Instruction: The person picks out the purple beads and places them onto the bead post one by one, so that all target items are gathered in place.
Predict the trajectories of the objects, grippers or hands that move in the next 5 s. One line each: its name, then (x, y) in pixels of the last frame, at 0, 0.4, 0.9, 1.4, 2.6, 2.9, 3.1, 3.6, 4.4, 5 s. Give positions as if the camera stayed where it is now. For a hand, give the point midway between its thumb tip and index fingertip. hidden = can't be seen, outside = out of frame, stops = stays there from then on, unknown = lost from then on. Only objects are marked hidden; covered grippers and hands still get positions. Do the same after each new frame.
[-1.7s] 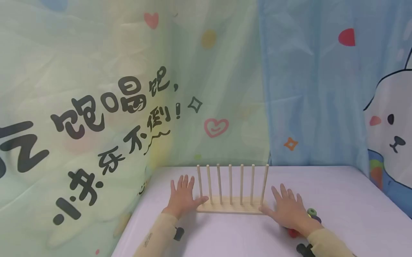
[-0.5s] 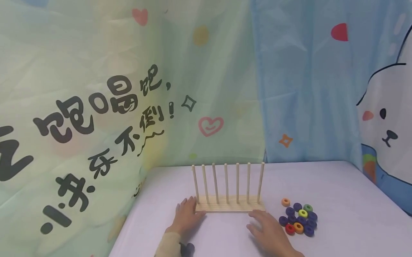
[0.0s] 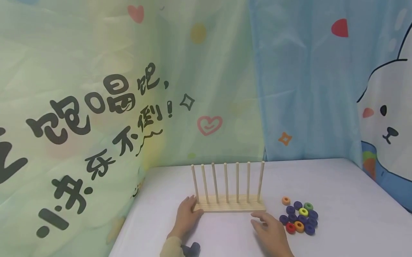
purple bead: (284, 219) (284, 219) (284, 219) (283, 220) (276, 221) (275, 220) (275, 218) (267, 217) (252, 223) (248, 221)
right hand: (255, 214) (261, 214) (288, 211) (287, 214) (278, 219) (278, 217) (277, 215) (269, 214) (255, 220) (250, 218)

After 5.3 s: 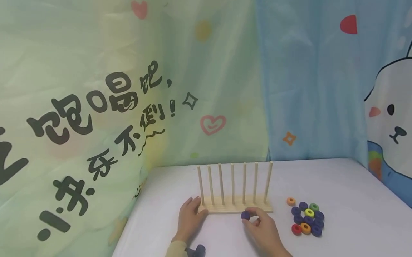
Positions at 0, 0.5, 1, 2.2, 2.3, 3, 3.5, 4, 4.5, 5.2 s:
purple bead: (246, 216) (236, 203) (225, 193) (199, 167) (199, 165) (197, 165) (201, 201) stops
right hand: (248, 212) (238, 200) (228, 191) (205, 167) (205, 164) (202, 165) (203, 168) (204, 166) (210, 177) (230, 198)

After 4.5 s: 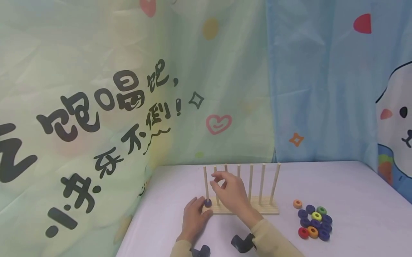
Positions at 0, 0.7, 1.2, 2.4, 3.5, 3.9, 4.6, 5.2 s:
right hand: (216, 178) (236, 199) (249, 209) (271, 213) (287, 212) (302, 214) (325, 221) (324, 228)

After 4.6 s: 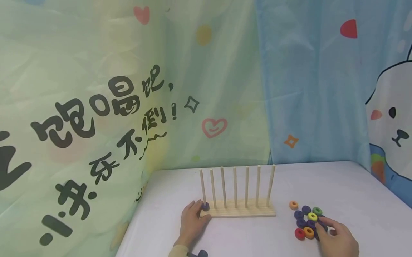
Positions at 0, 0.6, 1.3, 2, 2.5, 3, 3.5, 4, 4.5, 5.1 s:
purple bead: hidden (319, 235) (320, 234) (323, 233) (324, 227) (312, 223) (300, 223) (292, 225) (283, 228) (273, 232)
right hand: (321, 221) (320, 228) (320, 233) (323, 233) (324, 225) (312, 220) (302, 220) (294, 222) (282, 225) (273, 229)

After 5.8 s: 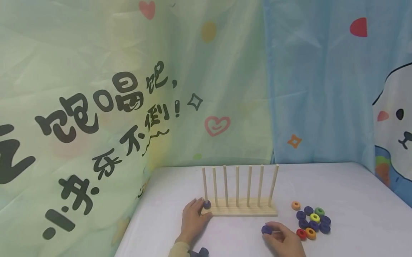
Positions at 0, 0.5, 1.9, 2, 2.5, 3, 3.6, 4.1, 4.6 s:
purple bead: (267, 230) (256, 226) (236, 206) (235, 205) (230, 197) (225, 191) (221, 180) (211, 175) (206, 165)
right hand: (266, 226) (258, 223) (238, 203) (238, 202) (233, 195) (229, 189) (225, 178) (216, 173) (210, 163)

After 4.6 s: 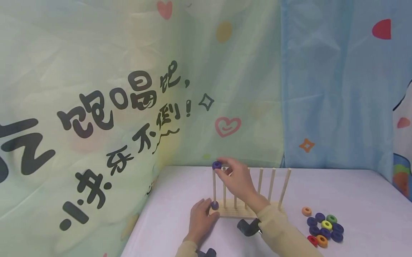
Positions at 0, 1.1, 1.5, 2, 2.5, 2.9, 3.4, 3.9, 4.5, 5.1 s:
purple bead: (217, 166) (214, 169) (215, 200) stops
right hand: (221, 164) (217, 168) (218, 169) (220, 169) (231, 184) (235, 203) (243, 213) (252, 217) (263, 219) (279, 214)

